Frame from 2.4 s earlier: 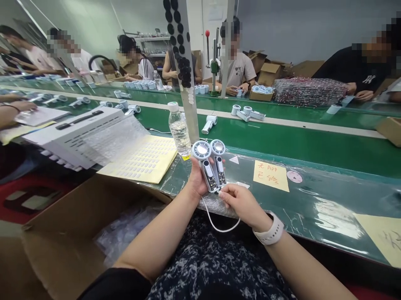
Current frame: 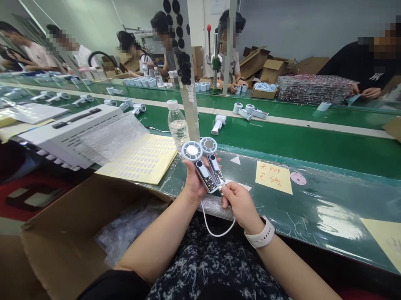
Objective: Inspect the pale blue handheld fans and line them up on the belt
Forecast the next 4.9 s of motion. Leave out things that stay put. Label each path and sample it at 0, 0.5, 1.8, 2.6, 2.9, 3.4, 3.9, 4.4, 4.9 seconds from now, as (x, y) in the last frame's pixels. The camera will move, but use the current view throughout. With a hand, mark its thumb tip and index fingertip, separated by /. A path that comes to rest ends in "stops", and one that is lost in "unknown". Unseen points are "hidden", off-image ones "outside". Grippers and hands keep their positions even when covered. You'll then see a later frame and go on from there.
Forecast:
pale blue handheld fan: (199, 164) (204, 165) (233, 223) (224, 193) (225, 196) (228, 200) (228, 198) (229, 199) (232, 202)
pale blue handheld fan: (212, 159) (215, 160) (238, 184) (273, 207) (269, 204) (268, 207) (267, 208) (264, 207) (267, 207)
white charging cable: (217, 235) (217, 235) (208, 183) stops
left hand: (184, 158)/(207, 167) (190, 160)/(210, 167) (224, 245)/(236, 210) (236, 215)/(233, 192) (237, 217)/(232, 198) (239, 220)/(235, 199) (237, 207)/(232, 199) (240, 207)/(234, 200) (243, 211)/(237, 202)
right hand: (219, 184)/(223, 197) (222, 183)/(223, 193) (245, 222)/(233, 195) (268, 225)/(258, 211) (264, 218)/(256, 204) (264, 223)/(256, 212) (264, 213)/(255, 209) (263, 207)/(254, 211) (267, 209)/(257, 211)

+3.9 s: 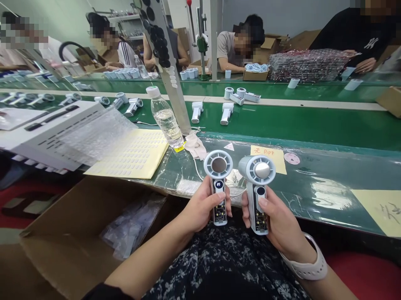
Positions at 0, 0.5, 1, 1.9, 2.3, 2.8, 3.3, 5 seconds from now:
pale blue handheld fan: (219, 185) (220, 187) (224, 189) (232, 192) (235, 194) (225, 193) (238, 196) (159, 180)
pale blue handheld fan: (259, 191) (255, 190) (259, 190) (265, 188) (263, 198) (268, 202) (266, 196) (364, 215)
left hand: (228, 194)/(223, 186) (231, 193)/(226, 187) (234, 196)/(230, 188) (229, 191)/(227, 186) (235, 200)/(231, 184) (223, 186)/(233, 192) (238, 208)/(237, 182) (208, 188)/(196, 176)
right hand: (256, 196)/(248, 194) (255, 190)/(246, 195) (258, 192)/(249, 195) (271, 184)/(253, 192) (271, 185)/(251, 185) (275, 190)/(262, 195) (275, 183)/(265, 173) outside/(376, 205)

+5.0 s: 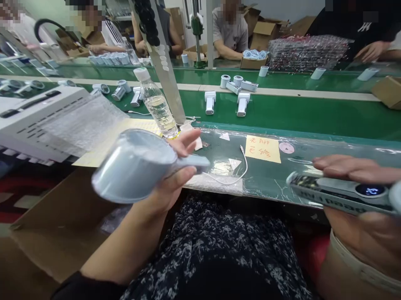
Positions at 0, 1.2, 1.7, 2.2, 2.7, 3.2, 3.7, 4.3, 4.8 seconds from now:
pale blue handheld fan: (147, 165) (167, 190) (146, 183) (106, 156) (223, 206) (227, 254) outside (259, 182) (357, 157)
pale blue handheld fan: (351, 194) hidden hidden (389, 199) (260, 220) (282, 289) hidden (270, 159) (380, 152)
left hand: (200, 174)/(187, 162) (185, 210)/(201, 182) (187, 196)/(178, 175) (162, 177)/(177, 141) (219, 179)/(228, 172) (237, 224)/(229, 188) (249, 274)/(261, 256) (270, 232)/(255, 156) (226, 163)/(229, 156)

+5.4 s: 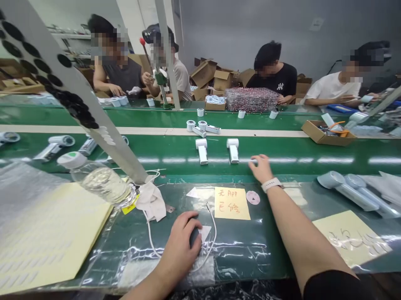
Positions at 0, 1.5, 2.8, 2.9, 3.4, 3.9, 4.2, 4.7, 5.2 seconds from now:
white charging cable: (202, 265) (202, 265) outside outside outside (132, 262) stops
pale blue handheld fan: (202, 151) (186, 206) (163, 206) (162, 208) (173, 215) (194, 226) (178, 230) (180, 234) (187, 240)
pale blue handheld fan: (233, 150) (199, 197) (185, 190) (186, 192) (191, 193) (215, 192) (211, 220) (212, 221) (215, 214)
left hand: (193, 234)/(199, 232) (161, 212)/(184, 214) (102, 228)/(158, 223) (97, 231)/(156, 225) (101, 268)/(170, 235) (169, 275)/(192, 238) (148, 230)/(180, 245) (143, 234)/(180, 249) (147, 266)/(195, 259)
right hand: (251, 162)/(255, 158) (199, 231)/(199, 235) (183, 269)/(186, 284) (186, 263)/(189, 280) (192, 251)/(196, 272) (206, 243)/(197, 212) (203, 270)/(210, 218) (204, 268)/(212, 223) (215, 253)/(216, 241)

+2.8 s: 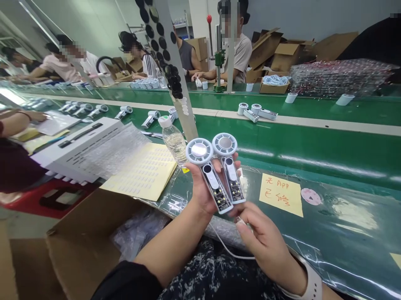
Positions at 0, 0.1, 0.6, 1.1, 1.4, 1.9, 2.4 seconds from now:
white charging cable: (232, 253) (228, 250) (228, 252) (208, 191) stops
pale blue handheld fan: (208, 172) (208, 174) (217, 182) (234, 197) (219, 195) (220, 199) (227, 206)
pale blue handheld fan: (229, 165) (230, 167) (235, 168) (259, 175) (249, 198) (250, 199) (256, 194)
left hand: (189, 163)/(220, 176) (187, 163)/(219, 176) (194, 185)/(232, 186) (238, 209)/(252, 196) (217, 176)/(239, 198) (213, 177)/(237, 201) (223, 196)/(254, 211)
right hand: (235, 218)/(234, 230) (237, 215)/(237, 229) (243, 209)/(241, 227) (261, 206)/(251, 180) (256, 225)/(264, 189) (256, 224)/(265, 193) (270, 217)/(276, 206)

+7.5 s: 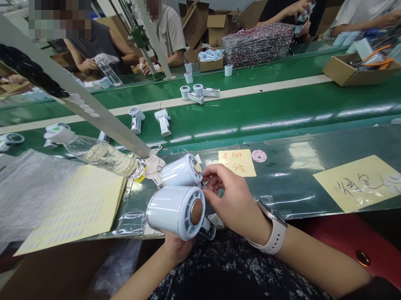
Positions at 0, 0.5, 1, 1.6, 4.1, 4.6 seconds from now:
pale blue handheld fan: hidden hidden (177, 212) (177, 192) (192, 183) (155, 187)
pale blue handheld fan: hidden hidden (191, 178) (203, 180) (211, 81) (211, 81)
pale blue handheld fan: (164, 122) (164, 122) (164, 122) (164, 122) (180, 121) hidden
right hand: (204, 189)/(201, 179) (196, 195)/(200, 178) (205, 191)/(212, 181) (163, 148)/(176, 144) (180, 140)/(181, 134) (224, 168)/(218, 161)

